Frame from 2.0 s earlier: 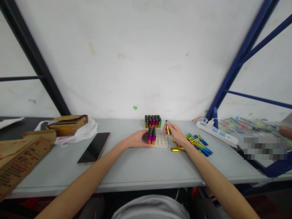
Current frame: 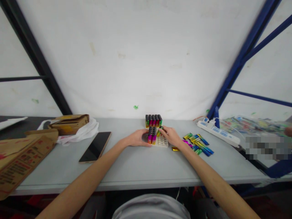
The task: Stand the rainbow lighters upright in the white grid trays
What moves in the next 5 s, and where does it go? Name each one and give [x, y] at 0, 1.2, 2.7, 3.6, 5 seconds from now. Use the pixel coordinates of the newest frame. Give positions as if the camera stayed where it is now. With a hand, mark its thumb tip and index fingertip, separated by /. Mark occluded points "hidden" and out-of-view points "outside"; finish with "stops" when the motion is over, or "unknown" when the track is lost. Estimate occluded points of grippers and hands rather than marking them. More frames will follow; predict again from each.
silver and gold lighter: hidden [179, 130] [168, 129] [165, 127] [158, 134]
right hand: [159, 129]/[162, 134] [176, 133]/[176, 132] [163, 127]/[170, 134] [163, 126]/[165, 131] [180, 152]/[178, 149]

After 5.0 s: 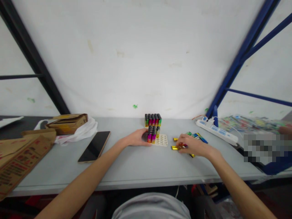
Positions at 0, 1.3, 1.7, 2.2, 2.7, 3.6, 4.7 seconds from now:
silver and gold lighter: [177, 148] [167, 128] [165, 128] [166, 128] [160, 136] stops
right hand: [180, 150]/[178, 148] [162, 125]/[168, 132] [162, 127]/[168, 133] [162, 127]/[166, 132] [159, 131]/[164, 137] [177, 129]/[178, 131] [163, 121]/[166, 129]

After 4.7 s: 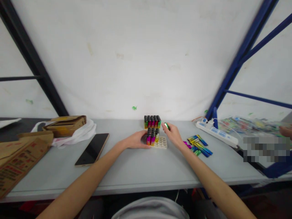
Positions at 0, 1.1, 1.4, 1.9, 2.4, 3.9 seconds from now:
green and gold lighter: [167, 127] [167, 130] [159, 141] [158, 140] stops
magenta and gold lighter: hidden hidden hidden hidden [180, 142] [173, 125]
magenta and gold lighter: hidden hidden hidden hidden [183, 146] [175, 146]
right hand: [162, 123]/[165, 130] [161, 128]/[163, 133] [157, 134]/[162, 140] [156, 138]/[162, 143] [183, 146]/[183, 134] [174, 119]/[173, 120]

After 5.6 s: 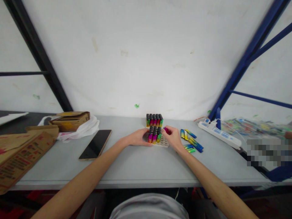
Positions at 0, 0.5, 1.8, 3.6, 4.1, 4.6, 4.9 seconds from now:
magenta and gold lighter: [167, 131] [166, 137] [159, 139] stops
magenta and gold lighter: hidden hidden [174, 143] [167, 130] [165, 129] [163, 131] [163, 132]
right hand: [162, 129]/[167, 135] [161, 134]/[165, 139] [170, 139]/[171, 138] [168, 123]/[163, 130] [165, 126]/[166, 125] [163, 131]/[163, 128] [161, 134]/[160, 131]

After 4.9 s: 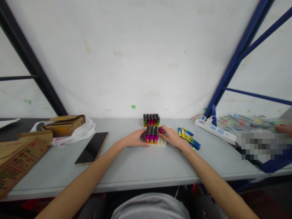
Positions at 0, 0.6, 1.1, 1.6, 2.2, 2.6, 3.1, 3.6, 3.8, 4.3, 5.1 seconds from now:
blue and gold lighter: [188, 132] [186, 130] [174, 124] [167, 130] [166, 131] [166, 128] [162, 132] stops
blue and gold lighter: [180, 132] [180, 132] [180, 132] [180, 132] [180, 132] [180, 132] [180, 132] [180, 132] [180, 131] [174, 126] [169, 130]
right hand: [159, 134]/[158, 131] [188, 131]/[189, 131] [173, 120]/[172, 122] [161, 127]/[166, 134] [161, 129]/[165, 136] [162, 128]/[162, 128] [161, 131]/[164, 134] [160, 134]/[164, 138] [176, 123]/[177, 126] [172, 127]/[172, 125] [163, 129]/[168, 136]

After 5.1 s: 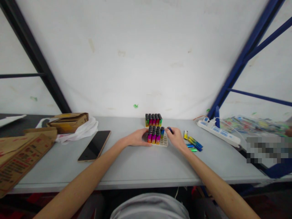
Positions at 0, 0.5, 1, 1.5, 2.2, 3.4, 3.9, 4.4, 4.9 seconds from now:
blue and gold lighter: [171, 130] [170, 131] [167, 129] [164, 134] [162, 135] [162, 135] [162, 135] [162, 135] hidden
silver and gold lighter: [186, 134] [186, 134] [186, 134] [186, 134] [186, 133] [170, 131] [170, 131] [168, 132] [162, 137]
right hand: [165, 129]/[170, 136] [164, 129]/[169, 136] [164, 127]/[164, 130] [162, 134]/[162, 133] [183, 129]/[187, 128] [170, 126]/[172, 135] [169, 125]/[172, 135] [166, 128]/[165, 131] [163, 134]/[165, 134]

